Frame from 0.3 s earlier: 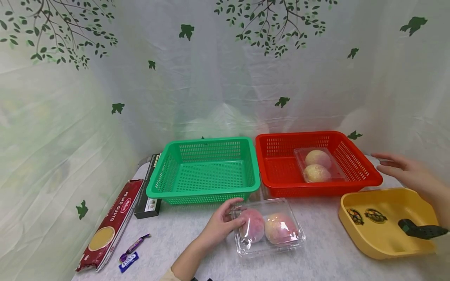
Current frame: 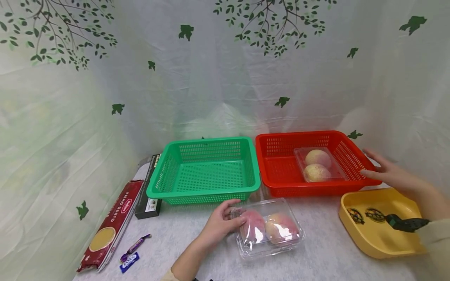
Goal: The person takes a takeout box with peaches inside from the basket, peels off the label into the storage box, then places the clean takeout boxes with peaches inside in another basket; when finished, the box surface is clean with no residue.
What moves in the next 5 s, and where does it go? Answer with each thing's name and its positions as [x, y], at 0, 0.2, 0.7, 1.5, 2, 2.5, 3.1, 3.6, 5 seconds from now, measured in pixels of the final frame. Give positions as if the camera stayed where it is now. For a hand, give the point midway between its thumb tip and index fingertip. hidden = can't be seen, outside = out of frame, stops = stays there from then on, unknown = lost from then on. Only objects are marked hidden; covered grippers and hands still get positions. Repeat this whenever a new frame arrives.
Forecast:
clear plastic box with two peaches: [268, 228] [268, 228] [271, 231] [278, 234] [280, 191] [280, 159] [288, 156] [294, 157] [294, 164]
clear plastic box with two yellowish peaches: [318, 165] [318, 165] [318, 165] [318, 165] [318, 165] [318, 165] [318, 165] [325, 165] [329, 163]
left hand: [237, 209] [238, 211] [241, 215] [246, 212] [241, 177] [249, 149] [266, 144] [275, 149] [277, 164]

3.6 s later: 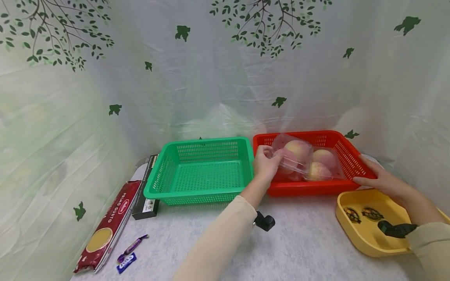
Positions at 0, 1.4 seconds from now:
left hand: [272, 149] [274, 164]

